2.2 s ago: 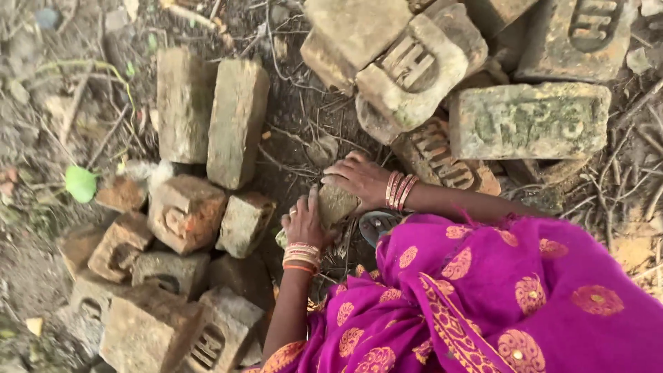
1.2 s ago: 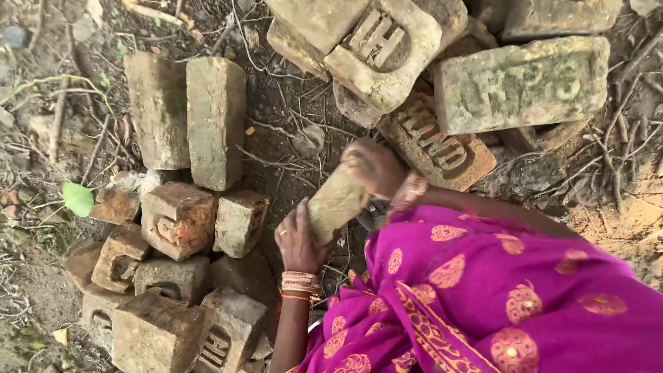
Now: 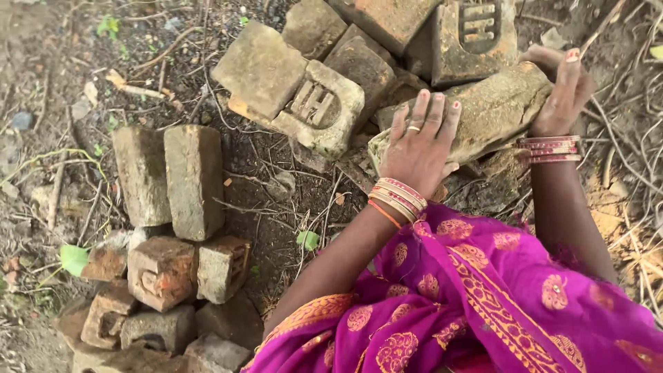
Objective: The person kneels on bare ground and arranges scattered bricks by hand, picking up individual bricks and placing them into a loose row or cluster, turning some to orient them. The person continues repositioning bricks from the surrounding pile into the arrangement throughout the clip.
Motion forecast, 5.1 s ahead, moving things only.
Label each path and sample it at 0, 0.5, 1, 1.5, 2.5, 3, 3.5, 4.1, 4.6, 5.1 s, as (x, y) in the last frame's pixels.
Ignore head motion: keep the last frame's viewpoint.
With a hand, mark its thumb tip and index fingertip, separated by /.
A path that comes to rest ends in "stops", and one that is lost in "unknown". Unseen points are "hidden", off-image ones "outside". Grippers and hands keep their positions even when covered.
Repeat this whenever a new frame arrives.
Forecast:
long tan whole brick: (469, 118) (444, 111) (458, 112) (470, 114) (457, 124) (413, 134) stops
mossy green lettered whole brick: (194, 181) (194, 181) (194, 181) (194, 181) (194, 181) (194, 181) (194, 181) (210, 171) (241, 171) (246, 171)
left hand: (456, 168)/(453, 103) (444, 133)/(442, 96) (452, 148)/(445, 101) (457, 112)/(445, 64) (444, 148)/(418, 104) (335, 199)/(310, 176) (157, 286)/(122, 305) (247, 229)/(209, 227) (249, 208)/(227, 206) (249, 197)/(226, 207)
right hand: (570, 63)/(537, 56) (532, 12)/(507, 27) (558, 43)/(547, 58) (566, 26)/(545, 37) (492, 24)/(503, 35) (520, 8)/outside (243, 142)/(251, 120) (237, 211)/(194, 193) (277, 212)/(249, 191) (281, 218)/(261, 216)

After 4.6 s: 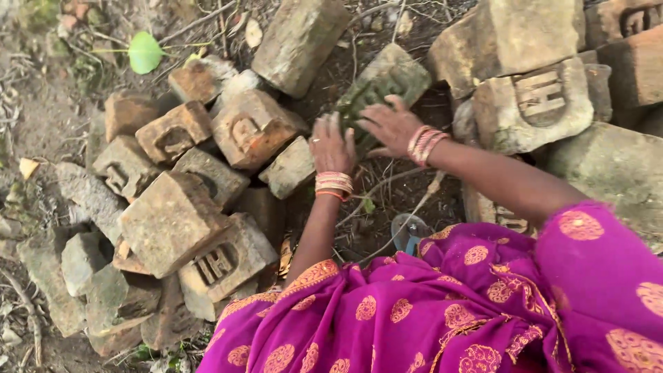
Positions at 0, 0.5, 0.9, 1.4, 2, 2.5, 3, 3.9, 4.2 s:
mossy green lettered whole brick: (381, 95) (376, 98) (379, 101) (389, 125) (400, 141) (401, 138) (389, 140) stops
orange-brown half brick with curved stamp: (254, 128) (254, 128) (254, 128) (254, 128) (254, 128) (254, 128) (229, 149) (252, 153) (258, 152)
left hand: (354, 132)/(336, 114) (352, 123)/(319, 114) (349, 122)/(322, 127) (346, 158)/(347, 152) (385, 183)/(363, 163) (390, 172)/(368, 148) (251, 164)/(222, 148) (269, 165)/(220, 141) (277, 168)/(230, 150)
right hand: (369, 155)/(362, 118) (359, 162)/(344, 147) (358, 158)/(350, 152) (343, 137)/(345, 117) (359, 147)/(357, 126) (366, 132)/(372, 115) (242, 147)/(236, 112) (264, 161)/(257, 118) (281, 173)/(272, 116)

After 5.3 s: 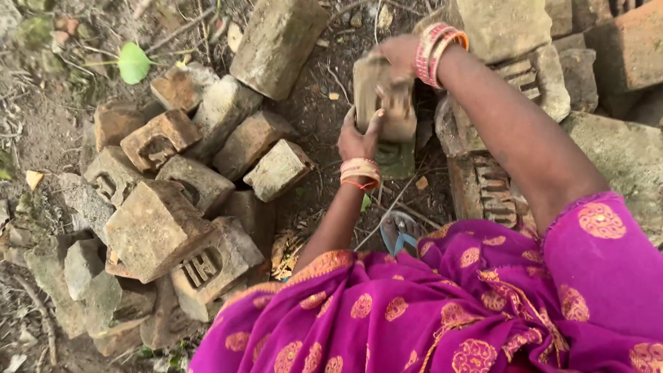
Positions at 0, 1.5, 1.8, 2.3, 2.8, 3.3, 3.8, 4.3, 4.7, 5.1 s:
small pale and orange stamped half brick: (279, 170) (279, 161) (283, 165) (316, 158) (380, 167) (380, 145) (391, 154) (395, 168) stops
large plain tan broken brick: (156, 229) (156, 229) (156, 229) (156, 229) (156, 229) (156, 229) (156, 229) (156, 229) (169, 224) (183, 221)
left hand: (381, 114)/(355, 110) (281, 170)/(257, 143) (279, 167)/(268, 151) (324, 173)/(300, 129) (377, 179)/(376, 132) (371, 148)/(342, 123) (375, 153)/(353, 129) (244, 148)/(225, 146) (147, 197)/(119, 215) (177, 195)/(136, 208)
right hand: (380, 99)/(367, 61) (306, 169)/(267, 128) (291, 161)/(272, 146) (338, 173)/(318, 129) (407, 178)/(391, 132) (390, 175)/(374, 152) (405, 185)/(378, 162) (367, 178)/(355, 148) (369, 168)/(355, 142) (370, 163)/(358, 137)

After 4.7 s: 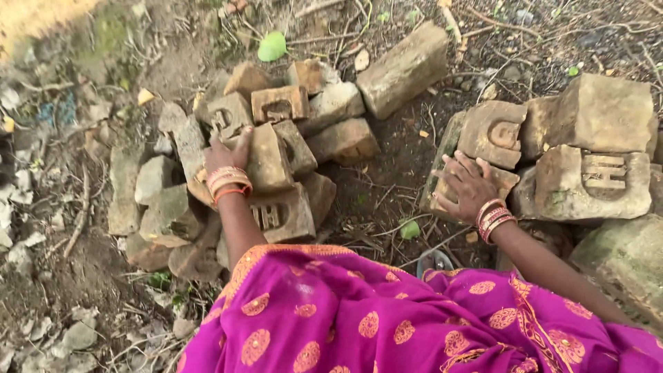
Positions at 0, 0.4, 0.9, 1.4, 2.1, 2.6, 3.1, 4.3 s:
large plain tan broken brick: (258, 159) (273, 161) (269, 164) (282, 161) (323, 146) (353, 148) (463, 171) (488, 154)
left hand: (250, 129)/(215, 135) (276, 139)/(235, 134) (254, 153)/(232, 147) (283, 146)/(255, 150) (310, 125)/(294, 129) (332, 130)/(306, 126) (427, 172)/(424, 165) (474, 198)/(448, 157)
right hand: (438, 196)/(436, 169) (440, 193)/(438, 167) (421, 179)/(425, 165) (289, 160)/(309, 137) (329, 141)/(327, 140) (367, 125)/(371, 123) (461, 138)/(479, 122) (490, 187)/(458, 163)

